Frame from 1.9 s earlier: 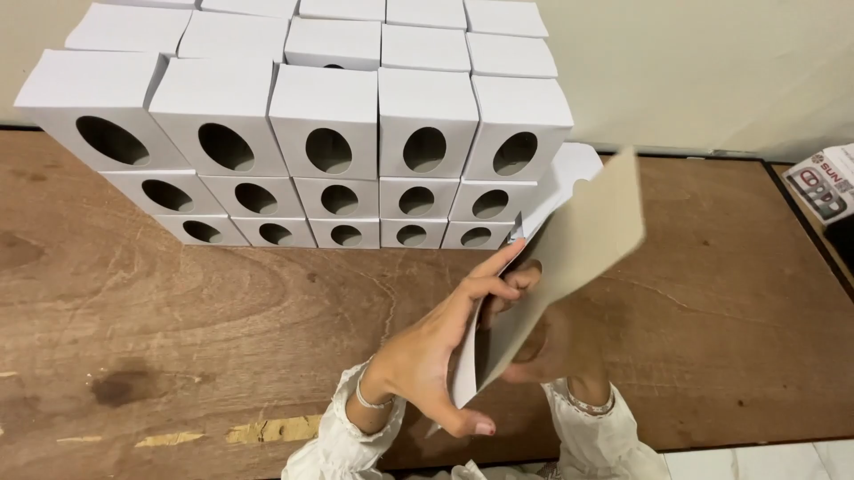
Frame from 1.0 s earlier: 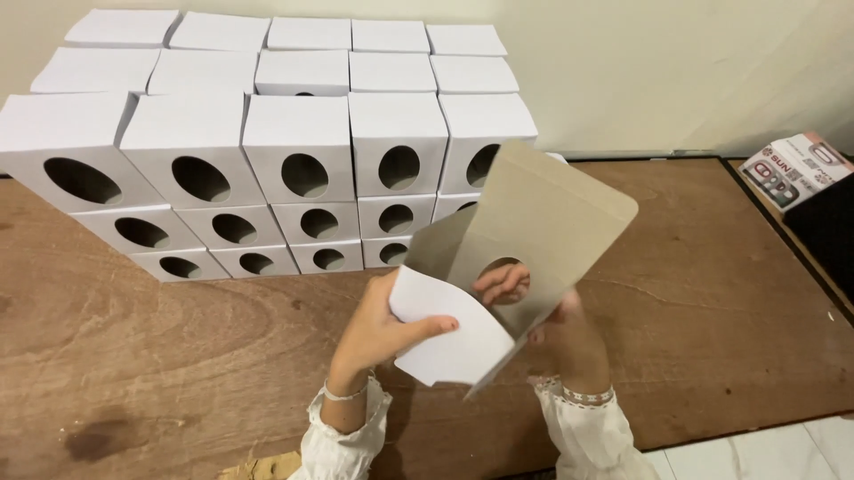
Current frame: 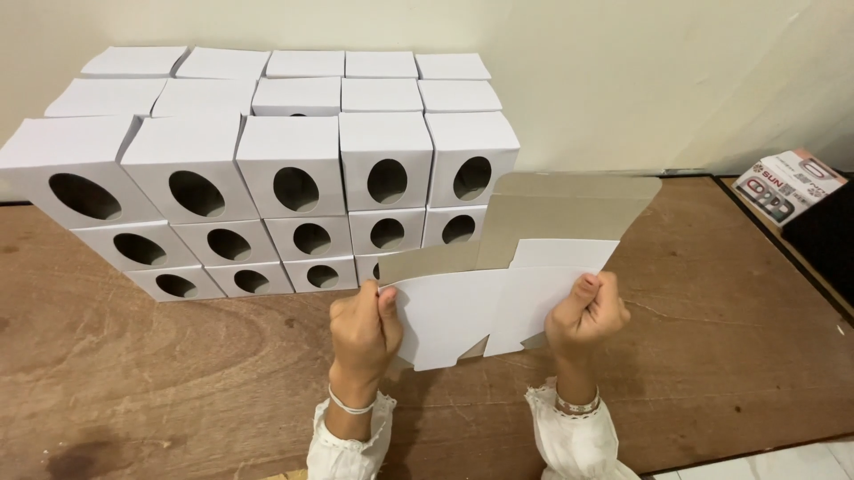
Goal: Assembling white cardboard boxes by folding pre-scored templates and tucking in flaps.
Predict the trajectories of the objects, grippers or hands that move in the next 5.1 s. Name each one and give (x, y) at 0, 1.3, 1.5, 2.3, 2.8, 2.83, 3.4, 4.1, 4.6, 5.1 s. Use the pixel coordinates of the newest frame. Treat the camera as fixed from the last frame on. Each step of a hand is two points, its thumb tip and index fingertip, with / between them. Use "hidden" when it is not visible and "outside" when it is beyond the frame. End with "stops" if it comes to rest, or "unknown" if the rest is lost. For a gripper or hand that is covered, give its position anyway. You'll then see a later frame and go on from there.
white cardboard box with oval window: (494, 283) (475, 284) (471, 287) (448, 266) (464, 279) (464, 280) (443, 263) (485, 307) (473, 326) (475, 313)
left hand: (389, 291)/(390, 315) (477, 329)/(466, 251) (477, 332)/(462, 253) (449, 303)/(438, 248) (450, 301)/(481, 263) (447, 303)/(484, 265) (445, 316)/(390, 245) (463, 345)/(441, 275) (450, 366)/(429, 281) (460, 352)/(425, 271)
right hand: (598, 275)/(578, 296) (517, 296)/(550, 232) (529, 294)/(527, 245) (474, 302)/(471, 303) (491, 297)/(500, 333) (493, 295)/(499, 328) (612, 308)/(601, 305) (535, 262)/(525, 250) (524, 298)/(519, 275) (534, 311)/(532, 279)

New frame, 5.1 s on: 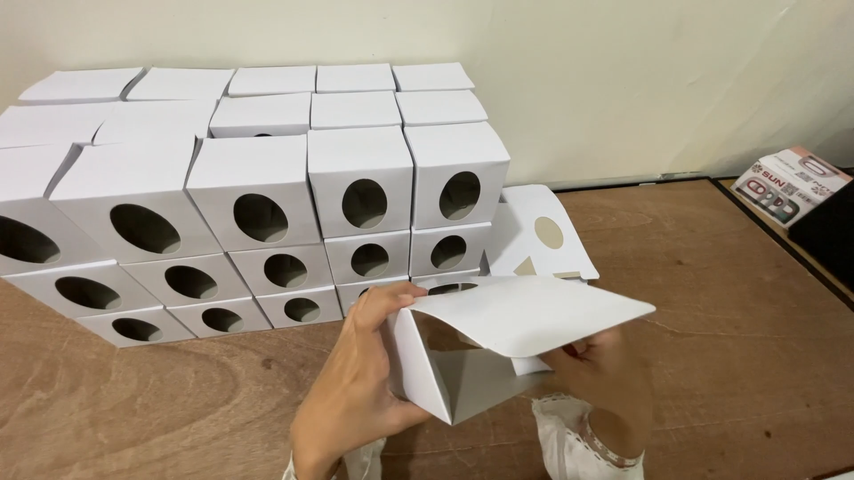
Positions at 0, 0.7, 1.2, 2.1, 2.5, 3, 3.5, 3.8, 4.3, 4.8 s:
white cardboard box with oval window: (474, 344) (478, 342) (490, 359) (483, 401) (486, 407) (466, 401) (475, 401) stops
left hand: (459, 394)/(410, 301) (454, 399)/(417, 300) (463, 424)/(427, 279) (456, 351)/(464, 354) (481, 359)/(476, 369) (454, 353)/(445, 364) (450, 347)/(448, 360) (471, 359)/(461, 360) (472, 356)/(464, 360) (455, 359)/(481, 355)
right hand: (542, 336)/(536, 299) (534, 314)/(556, 333) (548, 308)/(571, 269) (491, 373)/(472, 350) (488, 351)/(484, 359) (518, 341)/(515, 341) (516, 334)/(509, 343) (509, 343)/(511, 359) (491, 353)/(496, 360) (511, 346)/(509, 341)

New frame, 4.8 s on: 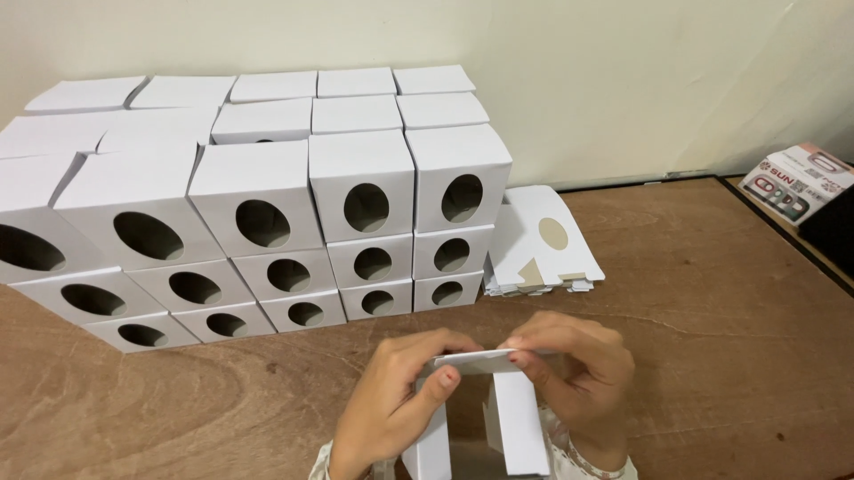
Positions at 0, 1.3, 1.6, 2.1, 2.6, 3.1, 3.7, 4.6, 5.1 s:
white cardboard box with oval window: (478, 411) (490, 389) (469, 384) (493, 406) (464, 385) (479, 393) (481, 410) (452, 317) (475, 350)
left hand: (454, 368)/(482, 362) (466, 433)/(448, 378) (456, 443)/(435, 392) (472, 478)/(448, 400) (460, 432)/(463, 389) (473, 401)/(484, 377) (445, 410)/(482, 388) (492, 398)/(446, 281) (505, 445)/(511, 309)
right hand: (513, 354)/(511, 348) (503, 374)/(484, 375) (544, 391)/(508, 413) (495, 387)/(474, 383) (531, 383)/(472, 388) (496, 386)/(483, 370) (504, 380)/(481, 380) (505, 382)/(512, 300) (531, 325)/(558, 328)

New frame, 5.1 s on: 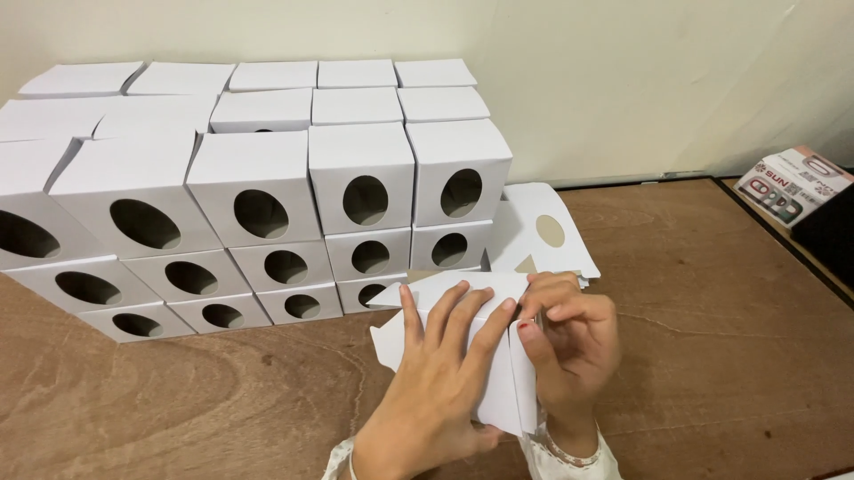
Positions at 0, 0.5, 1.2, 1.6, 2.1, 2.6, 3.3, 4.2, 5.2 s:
white cardboard box with oval window: (474, 344) (464, 347) (522, 279) (493, 309) (430, 310) (477, 279) (452, 278) (502, 303) (438, 286)
left hand: (501, 439)/(510, 303) (509, 442)/(509, 304) (501, 363)/(500, 323) (472, 356)/(455, 322) (488, 347)/(464, 363) (451, 332)/(441, 328) (459, 331)/(457, 343) (520, 432)/(417, 304) (463, 325)/(398, 257)
right hand: (531, 320)/(557, 322) (531, 311)/(521, 300) (589, 302)/(586, 244) (545, 391)/(553, 305) (502, 342)/(492, 330) (533, 330)/(525, 330) (523, 317)/(496, 321) (591, 327)/(576, 326) (465, 345)/(470, 305)

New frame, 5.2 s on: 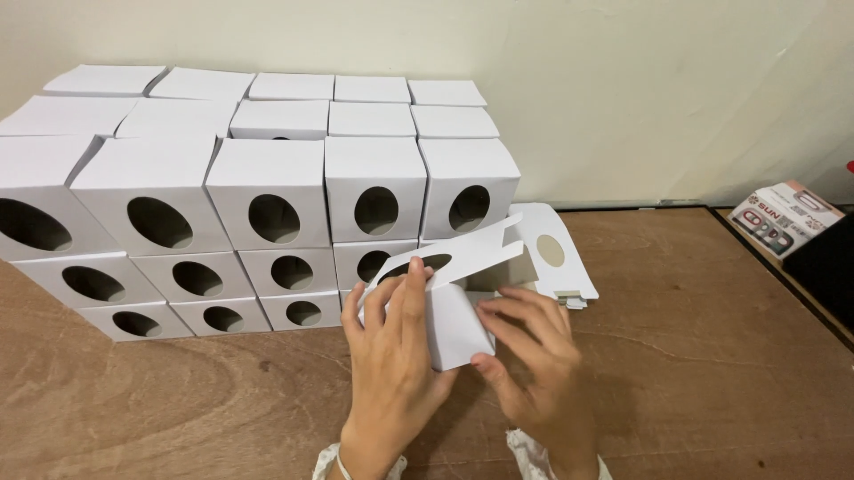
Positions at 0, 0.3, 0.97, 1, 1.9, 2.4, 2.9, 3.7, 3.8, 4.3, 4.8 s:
white cardboard box with oval window: (447, 296) (457, 308) (495, 320) (494, 321) (465, 372) (450, 310) (454, 316) (456, 320) (445, 321) (415, 320) (430, 348)
left hand: (468, 336)/(412, 265) (483, 345)/(428, 268) (501, 405)/(504, 294) (516, 432)/(505, 296) (445, 408)/(425, 279) (426, 368)/(406, 271) (431, 358)/(392, 266) (430, 374)/(398, 262) (419, 377)/(388, 264) (395, 365)/(364, 263) (412, 385)/(402, 280)
right hand: (472, 355)/(477, 316) (484, 363)/(484, 383) (503, 325)/(499, 346) (501, 327)/(498, 345) (534, 403)/(545, 388) (472, 364)/(500, 305) (470, 372)/(490, 319) (478, 375)/(505, 313) (477, 382)/(493, 334) (488, 358)/(472, 339) (464, 387)/(467, 390)

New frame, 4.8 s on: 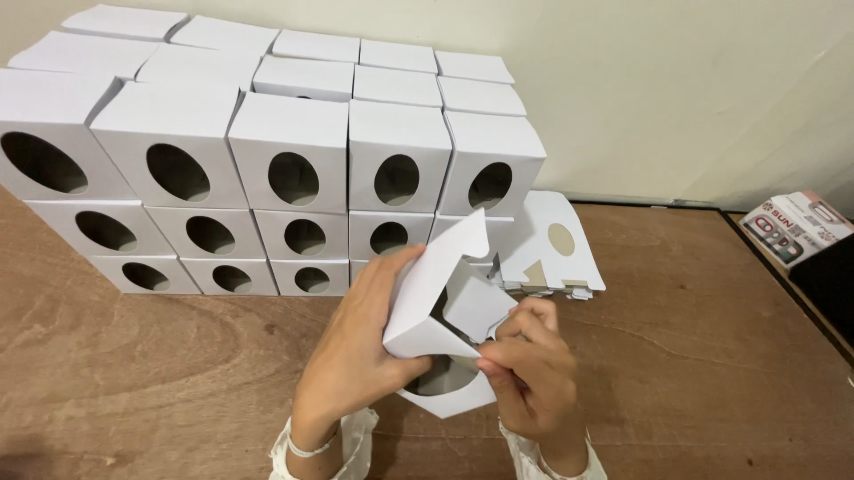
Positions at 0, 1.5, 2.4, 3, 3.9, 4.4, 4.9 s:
white cardboard box with oval window: (447, 320) (471, 269) (481, 283) (462, 303) (465, 292) (459, 292) (467, 299)
left hand: (425, 356)/(423, 251) (450, 317)/(492, 264) (450, 275)/(415, 207) (413, 283)/(401, 204) (480, 326)/(417, 217) (470, 326)/(414, 218) (481, 333)/(425, 220)
right hand: (482, 360)/(482, 364) (508, 334)/(493, 343) (507, 357)/(515, 368) (512, 429)/(499, 381) (466, 331)/(483, 328) (476, 335)/(476, 328) (488, 342)/(484, 341)

